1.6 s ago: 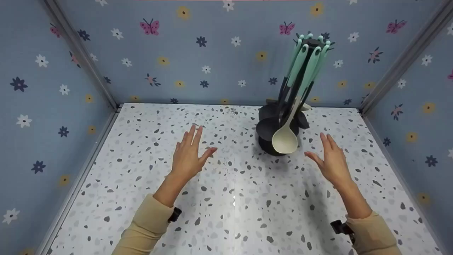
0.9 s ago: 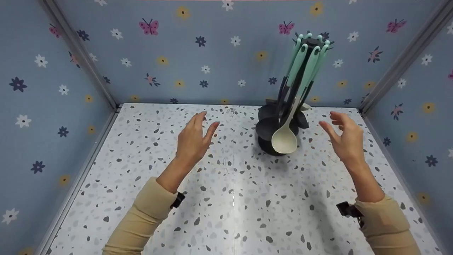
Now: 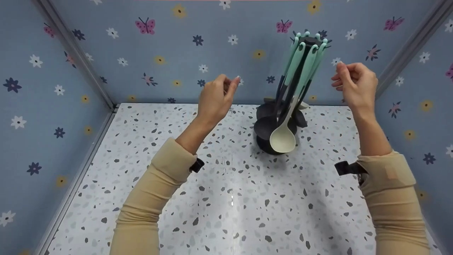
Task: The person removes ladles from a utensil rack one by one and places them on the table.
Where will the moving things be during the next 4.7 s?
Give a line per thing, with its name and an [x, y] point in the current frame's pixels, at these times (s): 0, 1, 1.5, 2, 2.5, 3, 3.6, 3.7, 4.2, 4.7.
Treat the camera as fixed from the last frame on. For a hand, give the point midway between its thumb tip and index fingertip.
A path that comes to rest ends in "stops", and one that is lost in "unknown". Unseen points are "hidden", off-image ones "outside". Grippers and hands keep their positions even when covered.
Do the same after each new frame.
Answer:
black utensil rack: [290, 94] [290, 94] [290, 94] [290, 94] [291, 95] [289, 96] [287, 97] [287, 97] [278, 101] [273, 105]
beige ladle with mint handle: [294, 103] [294, 103] [294, 103] [294, 103] [294, 103] [293, 105] [291, 106] [291, 106] [283, 110] [277, 115]
left hand: [231, 81] [276, 46] [287, 39] [288, 39] [288, 39] [284, 40] [278, 42] [277, 42] [269, 45] [261, 50]
right hand: [332, 65] [323, 45] [321, 44] [319, 45] [320, 46] [319, 48] [317, 49] [316, 49] [308, 52] [301, 57]

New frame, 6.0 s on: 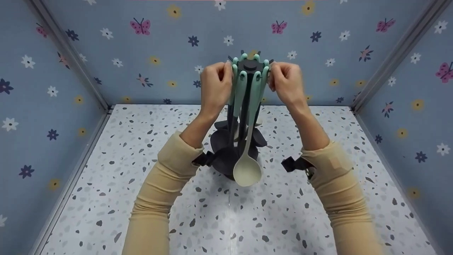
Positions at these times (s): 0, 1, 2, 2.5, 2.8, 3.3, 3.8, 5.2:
beige ladle with mint handle: [251, 131] [251, 129] [251, 129] [251, 129] [251, 129] [251, 129] [251, 129] [273, 136]
left hand: [225, 69] [227, 70] [236, 62] stops
right hand: [267, 71] [269, 62] [267, 76] [257, 108] [250, 125] [242, 141] [243, 144] [262, 154]

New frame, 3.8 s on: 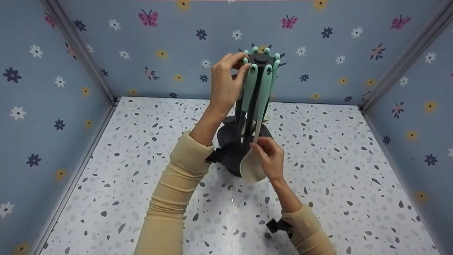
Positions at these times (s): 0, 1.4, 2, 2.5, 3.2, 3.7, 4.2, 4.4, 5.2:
beige ladle with mint handle: [258, 125] [280, 133] [281, 145] [279, 154] [275, 161] [274, 164] [275, 165] stops
right hand: [249, 140] [268, 151] [272, 156] [272, 162] [272, 168] [272, 172] [273, 171] [273, 168] [262, 133]

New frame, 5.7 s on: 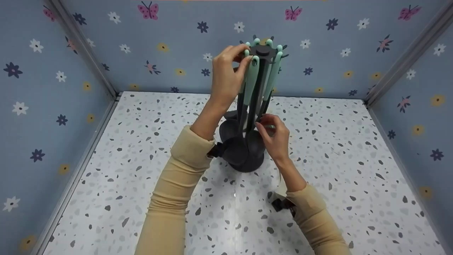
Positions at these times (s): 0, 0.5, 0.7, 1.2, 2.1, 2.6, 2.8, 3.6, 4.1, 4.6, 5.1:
black ladle with mint handle: [263, 108] [263, 109] [263, 109] [266, 109] [289, 116] [302, 125] [305, 130] [305, 146] [303, 155] [301, 160] [301, 161]
right hand: [254, 117] [252, 114] [253, 115] [256, 118] [278, 122] [293, 129] [296, 134] [300, 150] [298, 158] [297, 162] [297, 164]

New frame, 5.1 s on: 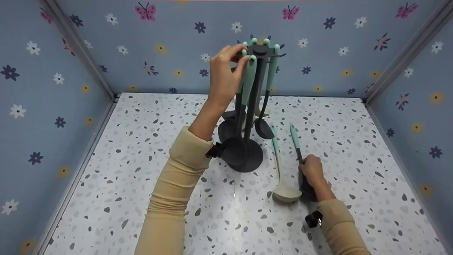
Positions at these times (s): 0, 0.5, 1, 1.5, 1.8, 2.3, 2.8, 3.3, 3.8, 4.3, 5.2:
black ladle with mint handle: [267, 97] [267, 97] [267, 97] [267, 97] [267, 97] [267, 97] [267, 97] [270, 96] [282, 95] [313, 111] [331, 138]
right hand: [297, 163] [295, 153] [283, 130] [274, 107] [268, 100] [260, 98] [258, 99] [262, 98] [274, 97] [304, 110] [323, 132]

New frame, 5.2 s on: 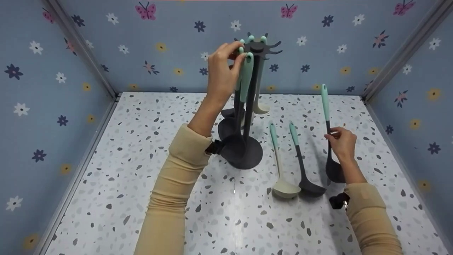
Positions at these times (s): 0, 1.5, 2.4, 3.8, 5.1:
black ladle with mint handle: [329, 134] [324, 155] [323, 157] hidden hidden
right hand: [322, 129] [319, 153] [315, 145] [266, 87] [253, 82]

